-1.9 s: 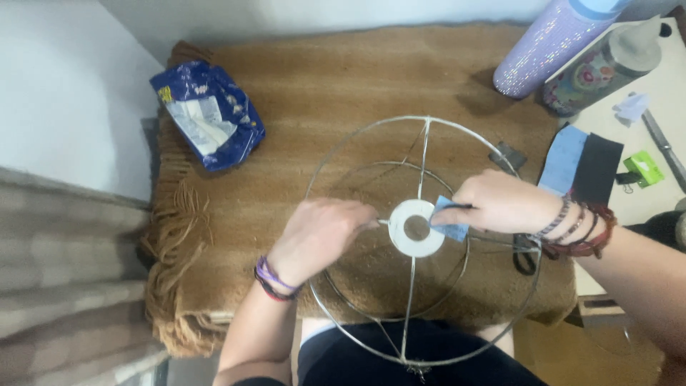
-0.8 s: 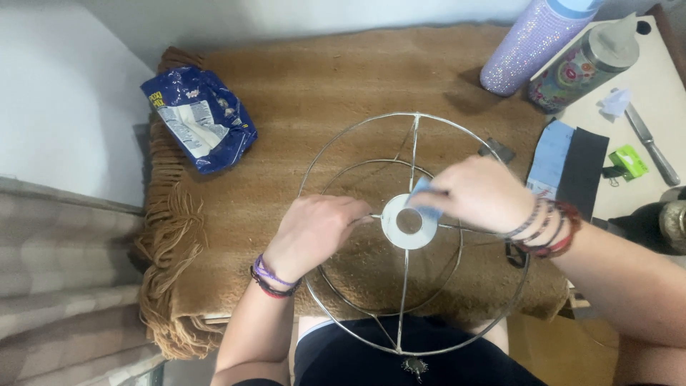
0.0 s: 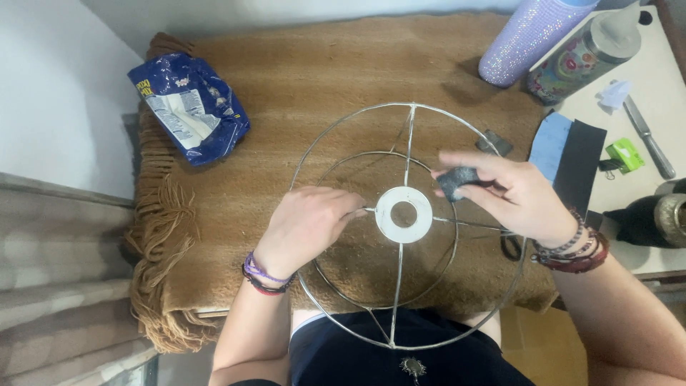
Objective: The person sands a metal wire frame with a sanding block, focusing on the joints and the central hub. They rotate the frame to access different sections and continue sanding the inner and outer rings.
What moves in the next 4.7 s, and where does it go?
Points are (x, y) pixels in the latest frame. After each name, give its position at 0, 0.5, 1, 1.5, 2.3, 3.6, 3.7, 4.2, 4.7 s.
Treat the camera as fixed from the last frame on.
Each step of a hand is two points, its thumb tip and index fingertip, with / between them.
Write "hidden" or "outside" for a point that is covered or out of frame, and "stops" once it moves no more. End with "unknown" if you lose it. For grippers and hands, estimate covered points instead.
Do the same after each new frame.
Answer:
small blue-backed sandpaper piece: (457, 182) (428, 233) (423, 241) (422, 242) (424, 240) (421, 240) (435, 191) (409, 209) (383, 226)
left hand: (363, 214)/(354, 213) (366, 214)/(349, 216) (366, 213)/(349, 217) (367, 213)/(346, 218) (364, 215)/(347, 220) (365, 214)/(349, 219) (364, 212)/(349, 218) (366, 216)/(346, 221) (349, 214)/(350, 218)
right hand: (462, 189)/(446, 158) (439, 246)/(421, 235) (436, 244)/(420, 222) (428, 262)/(426, 256) (443, 235)/(434, 243) (430, 245)/(432, 248) (437, 205)/(424, 195) (412, 227)/(386, 217) (404, 231)/(380, 224)

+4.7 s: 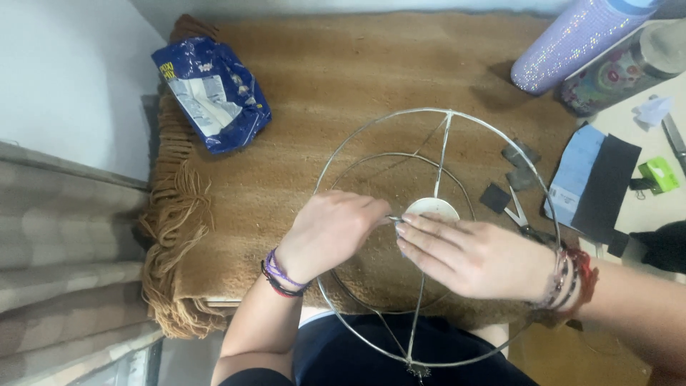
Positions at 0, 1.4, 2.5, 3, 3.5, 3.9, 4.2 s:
small blue-backed sandpaper piece: (408, 236) (420, 205) (419, 195) (454, 211) (438, 251) (454, 215) (435, 251)
left hand: (372, 219)/(372, 225) (385, 213)/(386, 214) (378, 218)/(369, 227) (375, 218)/(372, 225) (382, 220)/(372, 225) (384, 219)/(370, 224) (379, 218)/(371, 225)
right hand: (429, 243)/(406, 234) (439, 239)/(419, 233) (439, 221)/(419, 204) (464, 229)/(442, 212) (461, 268)/(436, 252) (466, 244)/(449, 225) (456, 277)/(432, 262)

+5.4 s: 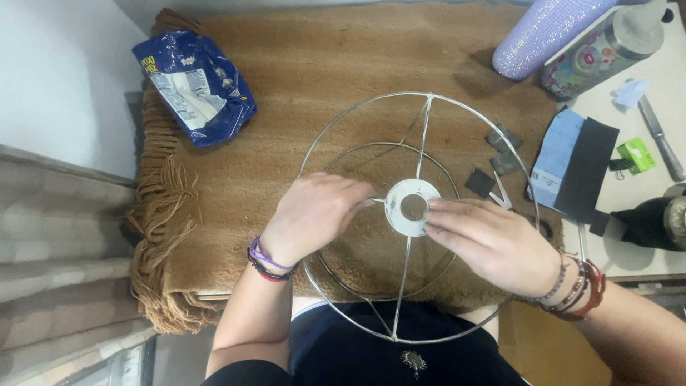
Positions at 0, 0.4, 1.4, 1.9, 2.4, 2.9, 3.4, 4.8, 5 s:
metal wire lampshade frame: (414, 208) (413, 207) (413, 209) (413, 210) (404, 178) (379, 180) stops
small blue-backed sandpaper piece: (436, 217) (438, 212) (444, 201) (445, 210) (486, 159) (391, 202) (393, 196) (402, 169) (403, 172)
left hand: (369, 201)/(354, 206) (370, 201)/(357, 204) (369, 199)/(370, 202) (370, 196)/(373, 199) (348, 205)/(364, 192) (368, 233)/(362, 202) (362, 237)/(360, 205) stops
right hand: (446, 238)/(432, 219) (448, 243)/(427, 226) (451, 228)/(433, 217) (449, 229)/(432, 219) (491, 185)/(472, 178) (410, 218)/(389, 208) (412, 214)/(391, 200) (419, 202)/(393, 189) (416, 208)/(394, 193)

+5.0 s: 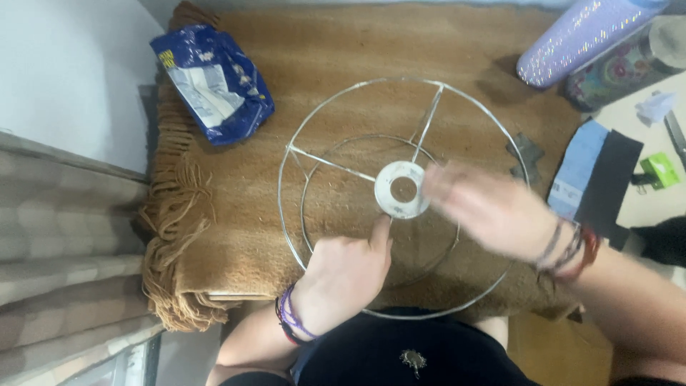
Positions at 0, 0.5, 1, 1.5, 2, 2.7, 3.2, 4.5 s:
small blue-backed sandpaper piece: (431, 184) (431, 186) (421, 211) (416, 211) (431, 184) (426, 183) (425, 192) hidden

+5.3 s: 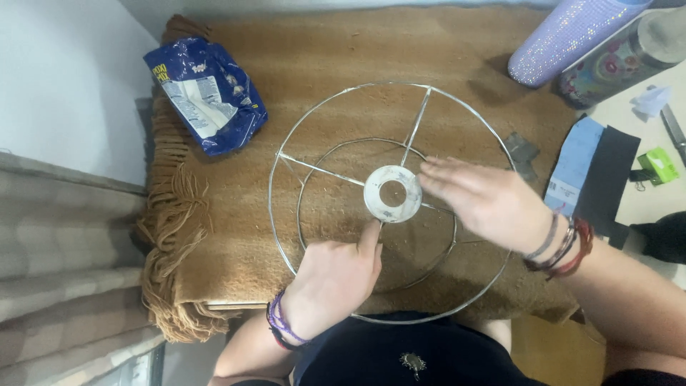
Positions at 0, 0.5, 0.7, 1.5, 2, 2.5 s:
metal wire lampshade frame: (392, 194) (398, 191) (417, 189) stops
small blue-backed sandpaper piece: (428, 176) (478, 175) (485, 182) (446, 207) (450, 199) (451, 201)
left hand: (376, 248)/(373, 220) (379, 242)/(378, 215) (390, 234)/(388, 217) (399, 236)/(393, 220) stops
right hand: (446, 188)/(424, 179) (478, 182)/(471, 160) (482, 187)/(483, 164) (457, 224)/(435, 209) (461, 209)/(449, 202) (461, 216)/(448, 210)

